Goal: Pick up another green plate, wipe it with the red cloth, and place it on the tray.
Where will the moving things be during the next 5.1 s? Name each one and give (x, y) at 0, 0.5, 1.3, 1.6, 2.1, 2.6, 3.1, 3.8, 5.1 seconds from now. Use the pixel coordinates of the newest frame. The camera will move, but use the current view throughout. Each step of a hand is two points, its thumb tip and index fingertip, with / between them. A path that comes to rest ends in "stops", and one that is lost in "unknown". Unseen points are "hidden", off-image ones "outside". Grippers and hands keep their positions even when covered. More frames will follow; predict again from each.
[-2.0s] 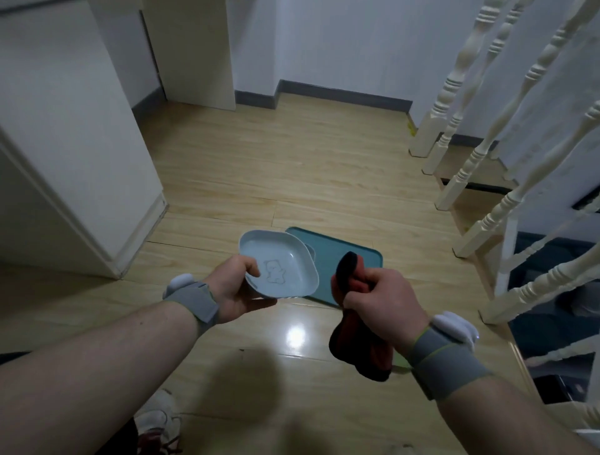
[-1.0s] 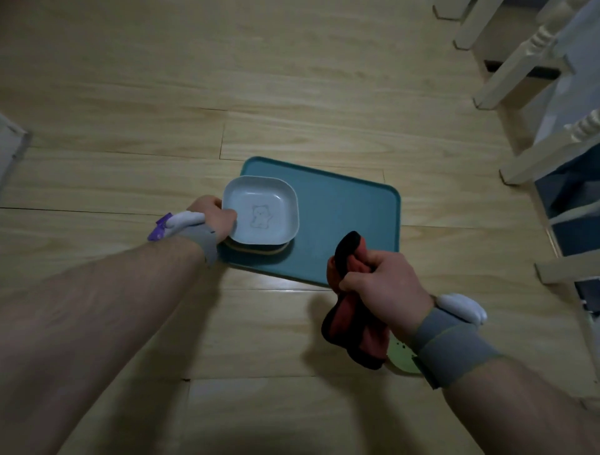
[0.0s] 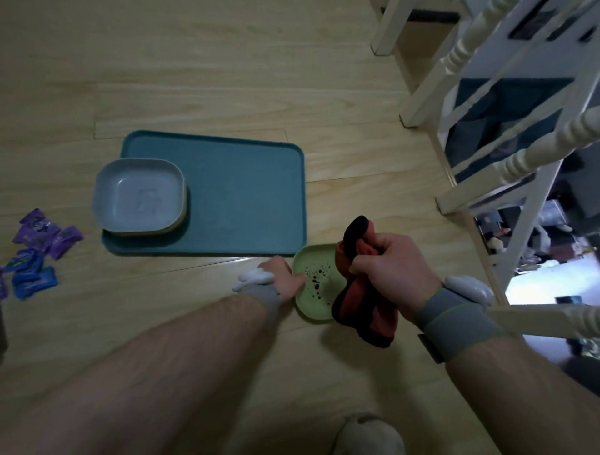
green plate: (323, 281) (293, 273) hidden hidden hidden hidden hidden hidden hidden
red cloth with black trim: (363, 285) (354, 268) hidden hidden hidden hidden hidden hidden hidden
left hand: (305, 273)/(289, 277) (261, 271)/(251, 271) unknown
right hand: (349, 269)/(346, 259) (342, 246)/(328, 224) unknown

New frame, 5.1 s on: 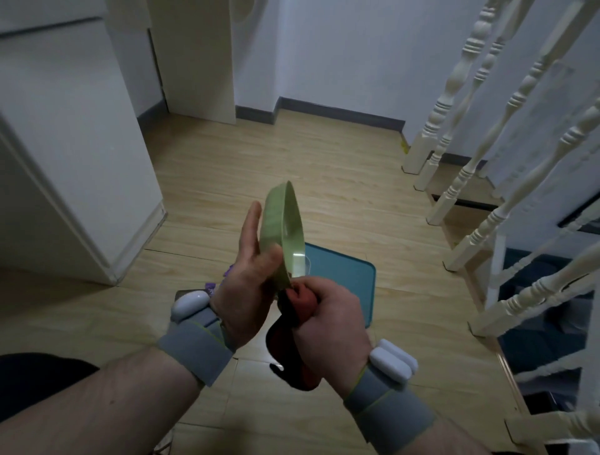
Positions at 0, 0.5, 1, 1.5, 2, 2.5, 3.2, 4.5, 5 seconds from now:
green plate: (283, 236) (286, 271) (303, 273) (290, 284) (296, 288) (301, 280) (303, 287) (299, 275) (287, 280)
red cloth with black trim: (293, 333) (319, 345) (294, 300) (346, 304) (298, 286) (303, 285) (321, 321) (289, 374) (303, 314)
left hand: (296, 254)/(274, 209) (272, 268)/(304, 253) (285, 292)/(314, 281) (274, 282)/(315, 265) (286, 292)/(321, 279) (262, 234)/(316, 256) (292, 248)/(329, 265) (278, 248)/(306, 261) (272, 254)/(298, 264)
right hand: (281, 300)/(276, 288) (296, 304)/(292, 295) (292, 307)/(286, 273) (359, 284)/(325, 266) (289, 301)/(301, 263) (310, 297)/(308, 266) (319, 281)/(321, 249) (273, 327)/(257, 312) (301, 330)/(289, 311)

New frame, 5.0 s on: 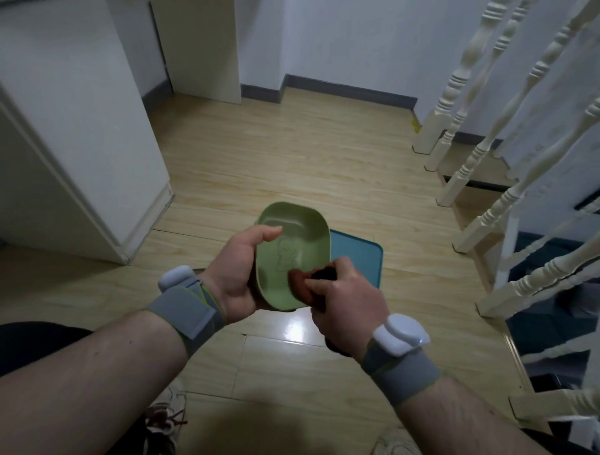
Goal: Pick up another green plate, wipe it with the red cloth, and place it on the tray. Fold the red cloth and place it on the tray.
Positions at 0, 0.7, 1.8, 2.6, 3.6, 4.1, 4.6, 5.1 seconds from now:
green plate: (292, 255) (287, 266) (296, 262) (298, 264) (297, 251) (297, 249) (296, 255) (289, 286)
red cloth with black trim: (309, 289) (307, 289) (287, 311) (331, 325) (348, 284) (343, 285) (339, 306) (339, 337)
teal tray: (352, 257) (352, 257) (352, 257) (352, 257) (352, 257) (352, 257) (329, 231) (325, 277)
left hand: (278, 229)/(304, 239) (278, 239)/(309, 238) (278, 225)/(310, 249) (284, 252)/(307, 255) (283, 240)/(283, 242) (282, 250)/(275, 244) (278, 259)/(274, 254) (266, 287)/(261, 281)
right hand: (307, 305)/(295, 286) (300, 294)/(304, 293) (281, 316)/(263, 274) (316, 281)/(300, 272) (347, 266)/(352, 272) (342, 268)/(344, 275) (329, 287)/(328, 297) (327, 317)/(326, 325)

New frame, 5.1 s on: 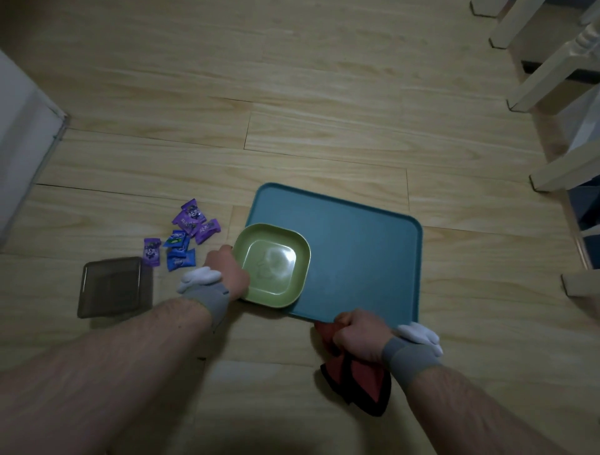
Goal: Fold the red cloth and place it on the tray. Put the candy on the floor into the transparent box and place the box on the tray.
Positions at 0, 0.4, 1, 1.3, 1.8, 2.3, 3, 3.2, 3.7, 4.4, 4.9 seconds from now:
green plate: (272, 265) (259, 295) stops
red cloth with black trim: (354, 372) (347, 369) (357, 441) hidden hidden outside (392, 315) (393, 270) (353, 312) (334, 305) (334, 305)
teal tray: (330, 258) (334, 280) stops

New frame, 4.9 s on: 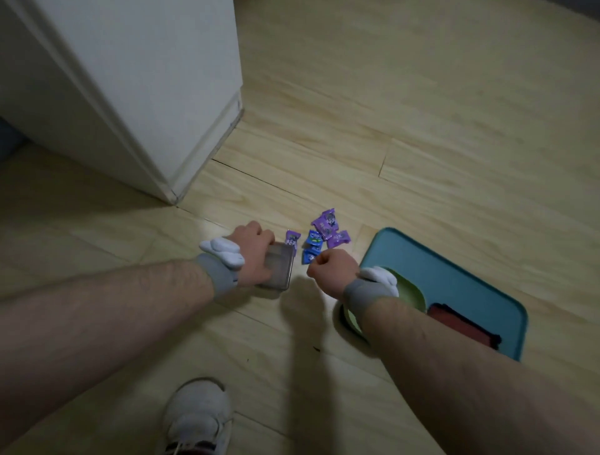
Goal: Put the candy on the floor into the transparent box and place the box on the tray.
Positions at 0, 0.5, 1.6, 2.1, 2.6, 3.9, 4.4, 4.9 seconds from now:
transparent lidded box: (269, 265) (265, 260) (263, 279) (255, 258) (254, 270) (251, 273) (252, 272) (245, 274)
bunch of purple candies: (330, 228) (330, 228) (330, 228) (330, 228) (326, 244) (253, 275) (252, 274) (251, 280)
bunch of blue and purple candies: (306, 240) (306, 240) (306, 240) (306, 240) (306, 240) (306, 240) (306, 233) (257, 271)
left hand: (271, 271)/(268, 242) (284, 279)/(256, 238) (240, 261)/(260, 244) (246, 226)/(247, 230) (248, 242)/(244, 246) (241, 247)/(241, 240) (241, 250)/(241, 242) (244, 255)/(244, 249)
right hand: (311, 270)/(310, 276) (286, 291)/(302, 261) (279, 310)/(275, 250) (329, 242)/(321, 212) (324, 247)/(318, 242) (296, 244)/(312, 222) (303, 232)/(302, 235) (234, 272)/(249, 265)

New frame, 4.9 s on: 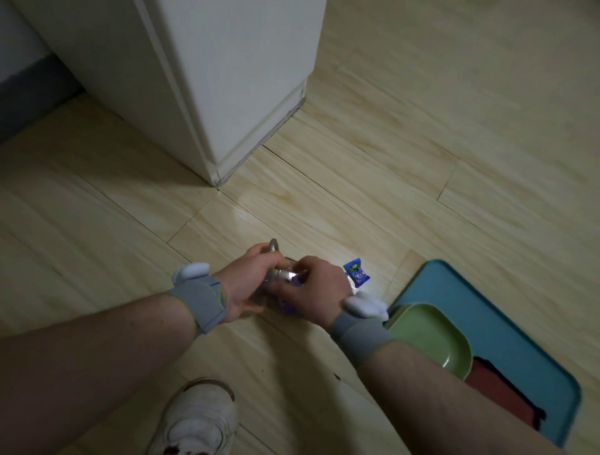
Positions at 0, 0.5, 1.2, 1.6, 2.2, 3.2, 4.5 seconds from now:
teal tray: (483, 352) (483, 352) (483, 352) (483, 352) (483, 352) (483, 352) (568, 373)
transparent lidded box: (284, 281) (293, 289) (288, 295) (291, 292) (326, 272) (466, 293) (419, 249)
bunch of purple candies: (288, 288) (286, 294) (292, 297) (306, 290) (325, 282) (466, 296) (415, 252)
bunch of blue and purple candies: (296, 280) (304, 296) (298, 304) hidden hidden (463, 298) (422, 256)
bunch of blue candies: (356, 274) (344, 277) (276, 292) hidden hidden (466, 291) (413, 247)
left hand: (288, 261)/(288, 253) (285, 263)/(285, 256) (293, 268)/(284, 249) (301, 324)/(297, 253) (317, 302)/(338, 251) (427, 311)/(417, 287) (386, 289)/(372, 252)
right hand: (273, 277)/(289, 272) (335, 285)/(353, 267) (295, 254)/(303, 258) (293, 281)/(300, 281) (329, 274)/(326, 287) (483, 304)/(471, 319) (514, 362)/(523, 369)

